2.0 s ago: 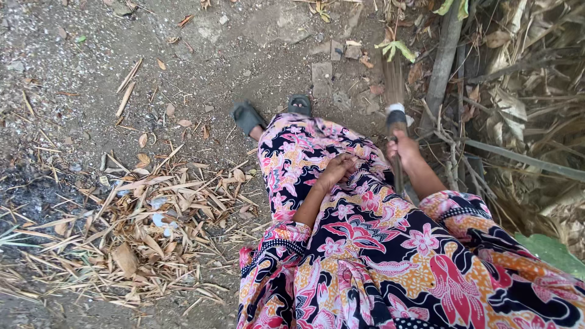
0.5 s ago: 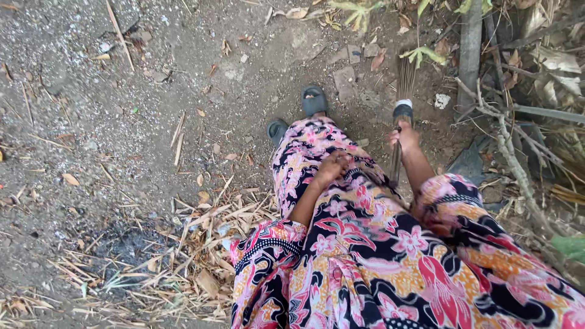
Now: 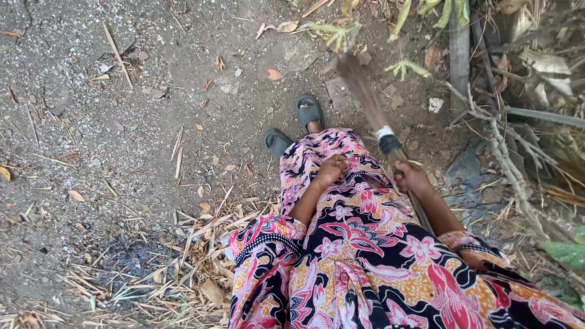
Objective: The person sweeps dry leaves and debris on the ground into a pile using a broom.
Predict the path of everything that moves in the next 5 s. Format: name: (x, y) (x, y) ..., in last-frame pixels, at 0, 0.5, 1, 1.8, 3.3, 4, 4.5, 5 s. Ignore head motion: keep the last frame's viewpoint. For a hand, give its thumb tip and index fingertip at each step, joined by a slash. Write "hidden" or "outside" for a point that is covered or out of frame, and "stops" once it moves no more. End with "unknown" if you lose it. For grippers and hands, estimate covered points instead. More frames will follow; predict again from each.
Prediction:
stick broom with taped handle: (388, 140) (371, 142) (410, 91) (358, 57) (279, 71) (205, 105) (237, 132) (270, 102)
left hand: (348, 161)/(347, 162) (357, 169)/(358, 167) (368, 173)/(367, 170) (334, 141)/(348, 142) (341, 132)/(338, 129) (323, 152)/(324, 147) (314, 171)/(314, 167) (323, 178)/(321, 176)
right hand: (396, 164)/(396, 168) (382, 164)/(382, 167) (412, 89)/(405, 97) (348, 62)/(347, 67) (302, 85)/(306, 73) (225, 119)/(227, 117) (258, 148)/(261, 139) (273, 117)/(271, 118)

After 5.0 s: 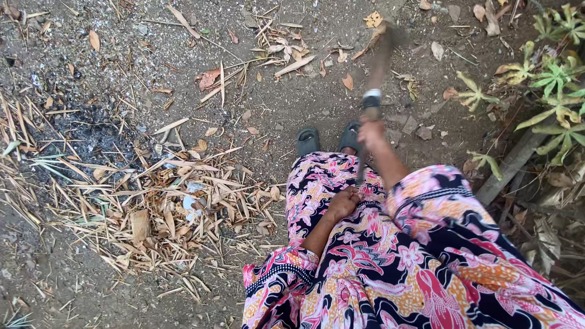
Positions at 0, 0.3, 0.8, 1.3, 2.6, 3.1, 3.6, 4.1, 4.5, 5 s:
stick broom with taped handle: (371, 102) (277, 137) (411, 140) (323, 148) (366, 136) (360, 76) (504, 6) outside outside outside
left hand: (361, 196)/(356, 193) (360, 199)/(358, 188) (363, 204)/(358, 200) (357, 204)/(355, 198) (331, 186)/(327, 185) (339, 163)/(334, 158) (396, 84)/(394, 83) (412, 46)/(405, 48) (416, 36)/(409, 43) (412, 22)/(407, 26)
right hand: (361, 116)/(360, 115) (289, 157)/(295, 147) (400, 147)/(398, 151) (332, 168)/(336, 164) (355, 149)/(354, 152) (357, 105)/(356, 107) outside/(486, 5) outside outside outside

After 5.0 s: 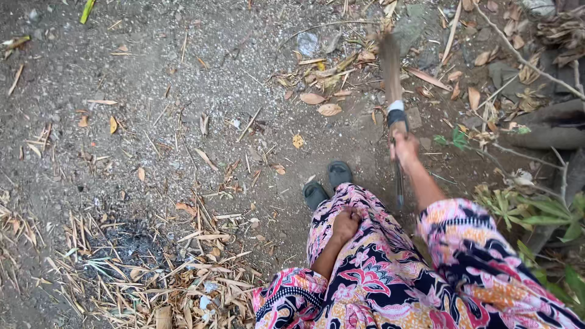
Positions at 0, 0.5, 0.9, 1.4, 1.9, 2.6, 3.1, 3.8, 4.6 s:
stick broom with taped handle: (396, 115) (322, 145) (334, 104) (275, 161) (309, 143) (278, 202) (399, 140) (383, 164) (396, 184)
left hand: (357, 213)/(356, 211) (351, 221)/(350, 220) (339, 224)/(337, 222) (329, 233)/(327, 232) (322, 238)/(319, 235) (317, 241)/(315, 236) (328, 241)/(326, 237) (333, 230)/(330, 223) (337, 234)/(335, 230)
right hand: (395, 130)/(395, 136) (330, 159)/(337, 165) (337, 119)/(346, 116) (283, 171)/(287, 170) (313, 160)/(319, 161) (289, 218)/(296, 205) (393, 142)/(391, 149) (382, 184)/(390, 183) (403, 205)/(409, 202)

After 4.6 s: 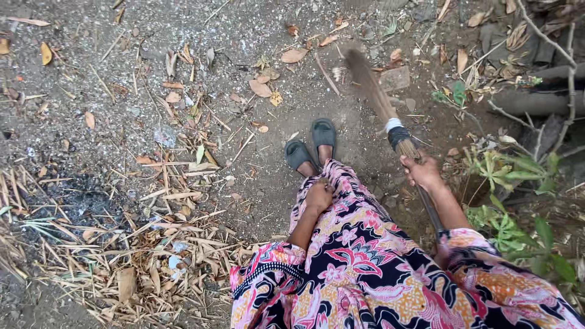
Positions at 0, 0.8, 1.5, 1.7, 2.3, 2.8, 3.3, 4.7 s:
stick broom with taped handle: (398, 134) (387, 133) (318, 126) (329, 90) (260, 119) (234, 151) (293, 124) (256, 198)
left hand: (330, 187)/(326, 183) (327, 187)/(323, 183) (317, 184)/(315, 179) (316, 190)/(314, 187) (307, 199)/(302, 193) (315, 201)/(313, 199) (314, 206)/(312, 203) (283, 238)/(281, 232)
right hand: (403, 157)/(408, 154) (385, 153)/(386, 155) (329, 152)/(337, 141) (327, 104)/(332, 103) (275, 136)/(281, 127) (252, 157)/(258, 154) (298, 139)/(305, 140) (273, 206)/(278, 204)

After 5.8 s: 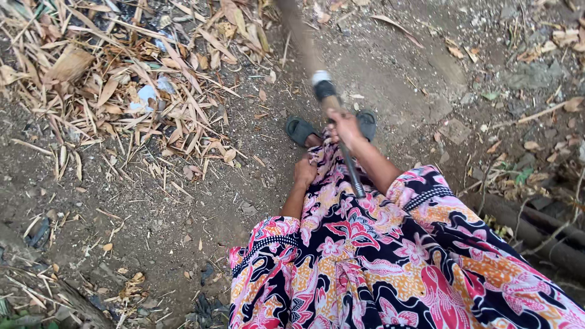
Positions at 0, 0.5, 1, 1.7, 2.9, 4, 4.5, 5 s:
stick broom with taped handle: (324, 89) (378, 63) (382, 5) outside (307, 101) (240, 141) (208, 152) (201, 143)
left hand: (315, 161)/(311, 156) (303, 171)/(299, 167) (312, 148)/(307, 146) (333, 94)/(331, 89) (334, 116)/(328, 117) (298, 199)/(294, 201) (287, 184)/(285, 180) (260, 187)/(262, 187)
right hand: (331, 112)/(331, 119) (370, 67)/(368, 73) (377, 23)/(381, 28) (340, 23)/(346, 26) (324, 99)/(323, 96) (254, 144)/(253, 138) (229, 159)/(232, 149) (215, 150)/(216, 138)

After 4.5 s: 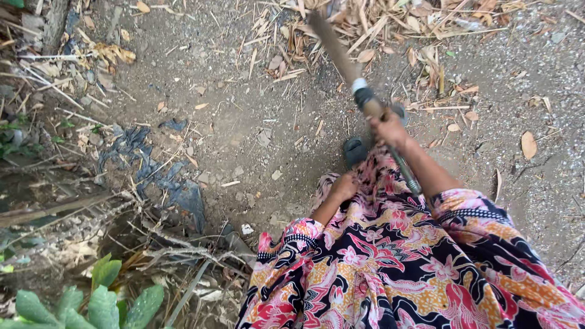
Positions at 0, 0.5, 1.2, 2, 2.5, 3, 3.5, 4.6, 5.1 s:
stick broom with taped handle: (364, 95) (354, 79) (364, 54) (324, 37) (253, 81) (313, 23) (293, 72) (352, 59) (402, 44)
left hand: (358, 181)/(356, 176) (342, 157)/(339, 158) (346, 126)/(343, 122) (278, 130)/(275, 135) (261, 132)/(262, 129) (280, 114)/(281, 116) (273, 120)/(272, 118) (292, 108)/(293, 109) (304, 100)/(305, 98)
right hand: (369, 120)/(374, 116) (356, 96)/(364, 91) (372, 75)/(375, 77) (321, 67)/(332, 63) (258, 86)/(264, 83) (313, 50)/(327, 40) (296, 88)/(304, 86) (353, 86)/(366, 79) (398, 78)/(411, 71)

